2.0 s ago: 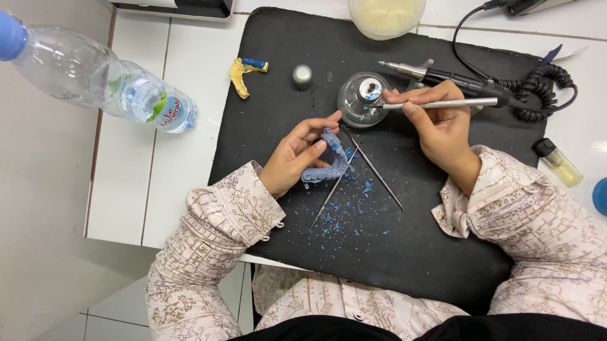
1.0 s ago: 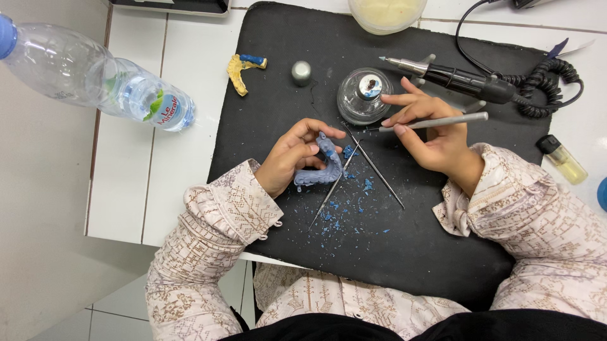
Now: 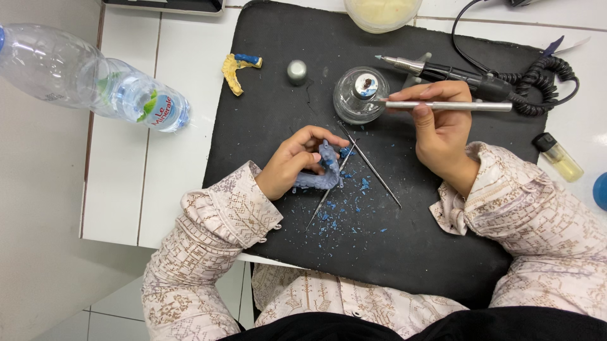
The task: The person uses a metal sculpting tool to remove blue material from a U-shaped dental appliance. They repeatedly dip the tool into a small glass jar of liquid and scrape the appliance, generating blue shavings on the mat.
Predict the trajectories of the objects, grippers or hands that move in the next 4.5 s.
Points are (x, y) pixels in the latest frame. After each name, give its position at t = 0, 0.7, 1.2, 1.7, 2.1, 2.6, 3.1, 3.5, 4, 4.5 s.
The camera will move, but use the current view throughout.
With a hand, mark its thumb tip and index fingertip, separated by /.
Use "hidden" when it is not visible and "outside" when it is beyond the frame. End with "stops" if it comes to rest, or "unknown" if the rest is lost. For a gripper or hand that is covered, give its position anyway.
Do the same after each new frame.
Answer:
silver metal sculpting knife: (442, 105) (450, 69) (437, 74) (433, 77) (429, 80) (430, 83) (444, 109) (429, 111) (409, 148) (416, 141)
blue U-shaped dental appliance: (329, 172) (334, 170) (337, 171) (338, 172) (337, 172) (337, 172) (327, 162) (300, 137) (291, 119) (291, 119)
left hand: (315, 158)/(333, 142) (319, 157)/(336, 140) (324, 158)/(342, 145) (326, 157)/(343, 145) (326, 157)/(342, 146) (324, 158)/(341, 146) (315, 147)/(330, 131) (282, 120)/(292, 102) (345, 172)/(346, 146) (343, 165)/(339, 163)
right hand: (419, 106)/(427, 93) (429, 72)/(432, 66) (416, 78)/(421, 71) (409, 80)/(417, 73) (406, 83)/(411, 77) (402, 89)/(410, 81) (408, 113)/(420, 104) (397, 119)/(407, 112) (373, 157)/(382, 151) (384, 147)/(392, 143)

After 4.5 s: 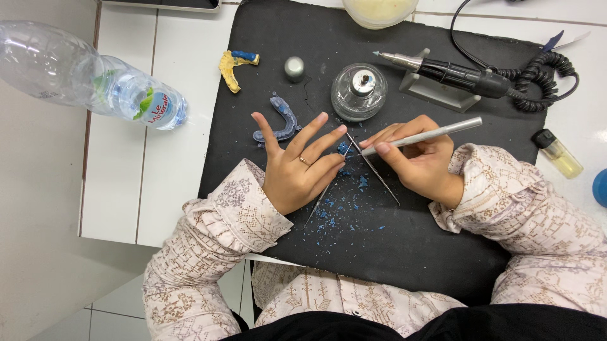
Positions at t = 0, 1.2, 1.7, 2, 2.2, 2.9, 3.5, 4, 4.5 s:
silver metal sculpting knife: (415, 138) (423, 149) (407, 170) (404, 169) (406, 168) (411, 163) (419, 160) (432, 106) (427, 101)
left hand: (342, 163)/(337, 162) (340, 163)/(330, 163) (343, 168)/(335, 164) (339, 162)/(335, 163) (337, 161)/(335, 163) (342, 166)/(336, 158) (328, 153)/(327, 159) (344, 170)/(329, 173) (342, 167)/(334, 169)
right hand: (383, 145)/(391, 141) (392, 153)/(398, 143) (370, 173)/(379, 166) (366, 172)/(376, 164) (371, 170)/(380, 161) (377, 169)/(384, 158) (385, 163)/(392, 152) (399, 101)/(410, 91) (393, 100)/(402, 91)

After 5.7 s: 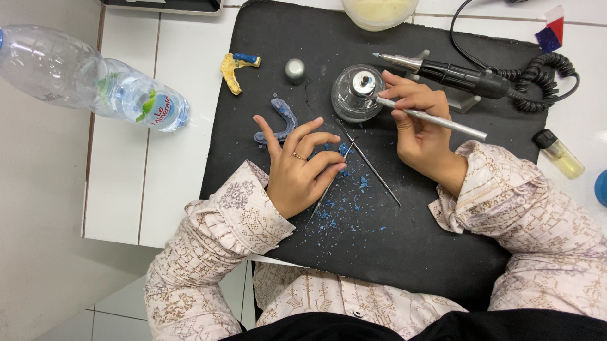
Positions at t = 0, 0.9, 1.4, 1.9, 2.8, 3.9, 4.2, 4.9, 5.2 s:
silver metal sculpting knife: (427, 117) (432, 95) (402, 174) (456, 95) (435, 106) (435, 105) (437, 98) (429, 114) (435, 106)
right hand: (391, 109)/(402, 102) (402, 97)/(408, 90) (372, 171)/(378, 166) (424, 94)/(429, 92) (402, 117)/(406, 113) (403, 103)/(408, 96) (407, 99)/(411, 92) (397, 111)/(403, 105) (403, 106)/(408, 98)

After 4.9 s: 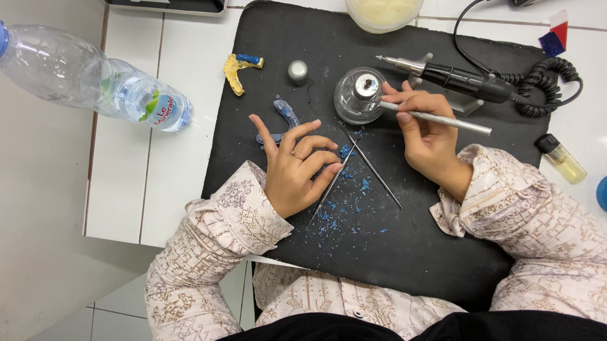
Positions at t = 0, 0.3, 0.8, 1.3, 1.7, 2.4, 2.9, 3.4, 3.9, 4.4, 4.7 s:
silver metal sculpting knife: (430, 117) (436, 109) (440, 100) (442, 96) (443, 97) (440, 93) (441, 97) (433, 118) (418, 154) (437, 153) (455, 103)
right hand: (398, 113)/(404, 107) (404, 108)/(410, 100) (410, 100)/(415, 93) (413, 97)/(419, 90) (413, 97)/(418, 91) (411, 94)/(416, 88) (410, 99)/(415, 93) (402, 114)/(408, 108) (383, 154)/(390, 149) (402, 152)/(405, 143) (431, 99)/(433, 96)

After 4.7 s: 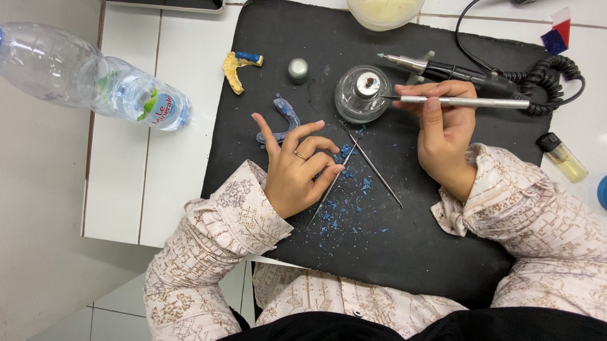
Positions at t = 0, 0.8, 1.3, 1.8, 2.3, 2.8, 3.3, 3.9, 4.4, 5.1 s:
silver metal sculpting knife: (456, 101) (443, 51) (440, 55) (436, 64) (443, 66) (441, 69) (446, 59) (438, 57) (437, 122) (423, 135)
left hand: (342, 167)/(328, 172) (356, 179)/(356, 136) (356, 179)/(356, 133) (355, 176)/(353, 132) (356, 177)/(353, 133) (355, 176)/(353, 133) (356, 177)/(353, 135) (355, 177)/(353, 135) (346, 167)/(342, 136) (349, 176)/(352, 149)
right hand: (431, 97)/(434, 95) (423, 55)/(417, 52) (421, 57)/(416, 58) (420, 66)/(415, 66) (424, 69)/(419, 64) (422, 73)/(417, 68) (424, 66)/(422, 61) (418, 66)/(417, 63) (405, 131)/(415, 119) (392, 149)/(400, 136)

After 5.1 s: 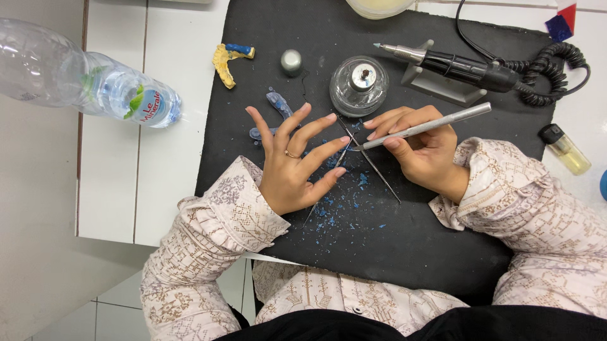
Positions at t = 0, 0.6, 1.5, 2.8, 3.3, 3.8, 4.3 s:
silver metal sculpting knife: (420, 128) (407, 146) (386, 196) (447, 131) (447, 49) (439, 41) (438, 49)
left hand: (345, 171)/(348, 144) (338, 162)/(332, 153) (340, 170)/(338, 156) (338, 161)/(330, 166) (345, 169)/(333, 167) (346, 167)/(338, 165) (344, 162)/(338, 161)
right hand: (388, 142)/(396, 129) (370, 151)/(382, 140) (363, 177)/(366, 171) (411, 139)/(413, 128) (432, 52)/(428, 45) (424, 45)/(419, 40) (424, 51)/(417, 50)

